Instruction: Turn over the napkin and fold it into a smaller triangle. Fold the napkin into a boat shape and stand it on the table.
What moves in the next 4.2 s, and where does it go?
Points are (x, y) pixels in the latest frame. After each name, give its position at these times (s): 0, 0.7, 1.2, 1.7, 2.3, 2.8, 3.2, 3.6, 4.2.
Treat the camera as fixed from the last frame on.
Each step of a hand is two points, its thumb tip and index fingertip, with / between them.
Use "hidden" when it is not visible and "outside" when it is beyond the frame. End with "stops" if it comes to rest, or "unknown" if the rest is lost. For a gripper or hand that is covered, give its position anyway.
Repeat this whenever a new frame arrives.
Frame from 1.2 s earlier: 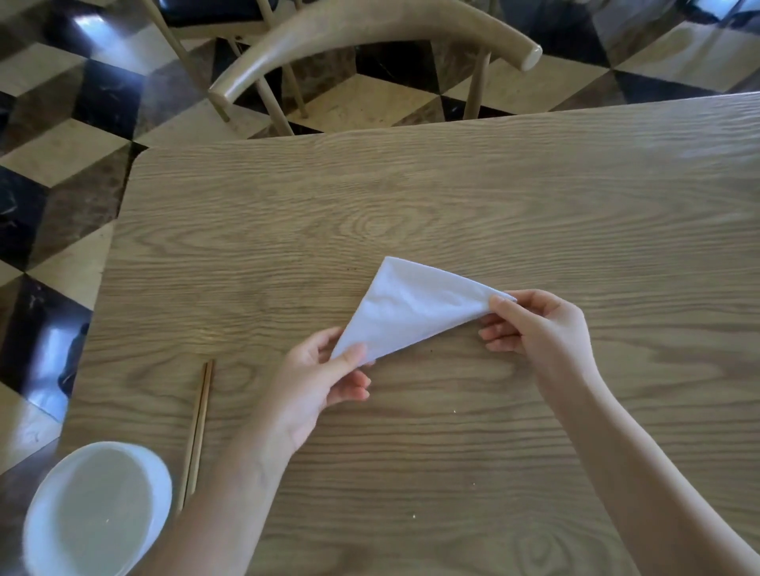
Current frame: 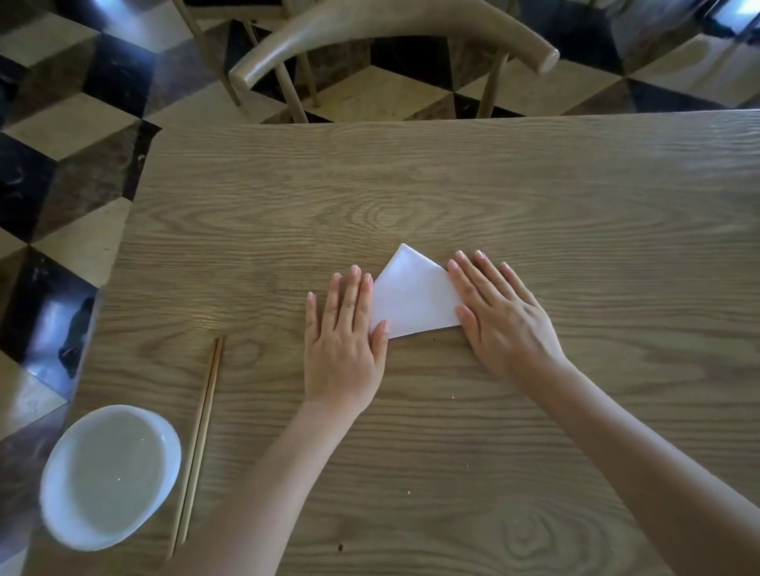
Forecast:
white folded napkin: (413, 297) (417, 298) (467, 222) (448, 266) (422, 284) (484, 285) (419, 285) (424, 284) (400, 296)
left hand: (380, 315)/(360, 280) (415, 274)/(401, 284) (407, 220)/(391, 193) (427, 289)/(436, 291) (373, 319)/(365, 297) (400, 278)/(380, 241) (384, 296)/(357, 262) (395, 289)/(386, 268) (367, 317)/(369, 302)
right hand: (462, 300)/(459, 263) (472, 303)/(466, 264) (530, 233)/(539, 233) (437, 341)/(420, 307) (511, 278)/(501, 272) (396, 272)/(389, 238) (467, 287)/(453, 249) (484, 283)/(467, 253) (453, 292)/(448, 288)

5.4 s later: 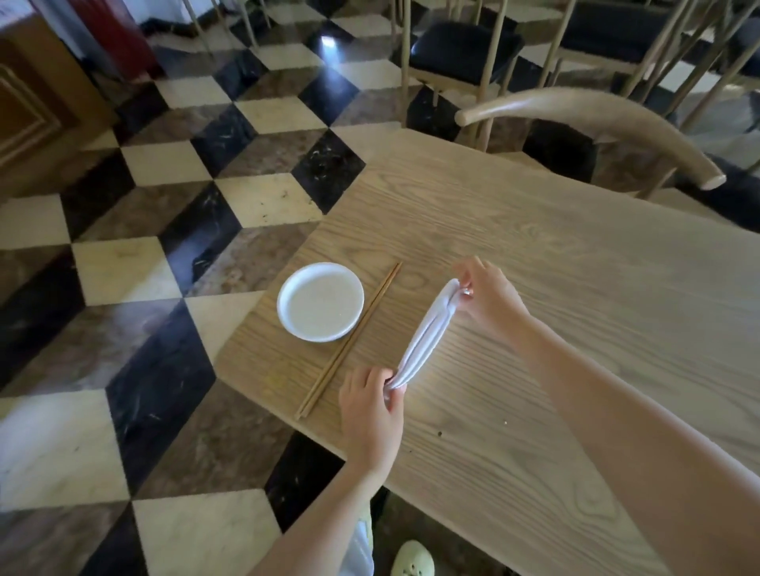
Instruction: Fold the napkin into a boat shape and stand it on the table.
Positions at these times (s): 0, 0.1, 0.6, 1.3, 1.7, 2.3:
white folded napkin: (427, 333) (429, 331) (438, 338) stops
left hand: (401, 388)/(397, 381) (402, 387)/(399, 381) (409, 398)/(399, 391) (399, 405)/(397, 377) (400, 406)/(395, 383) (396, 387)/(381, 389)
right hand: (462, 295)/(458, 277) (468, 294)/(463, 281) (493, 310)/(486, 308) (480, 276)/(475, 289) (444, 280)/(444, 286) (527, 302)/(527, 314)

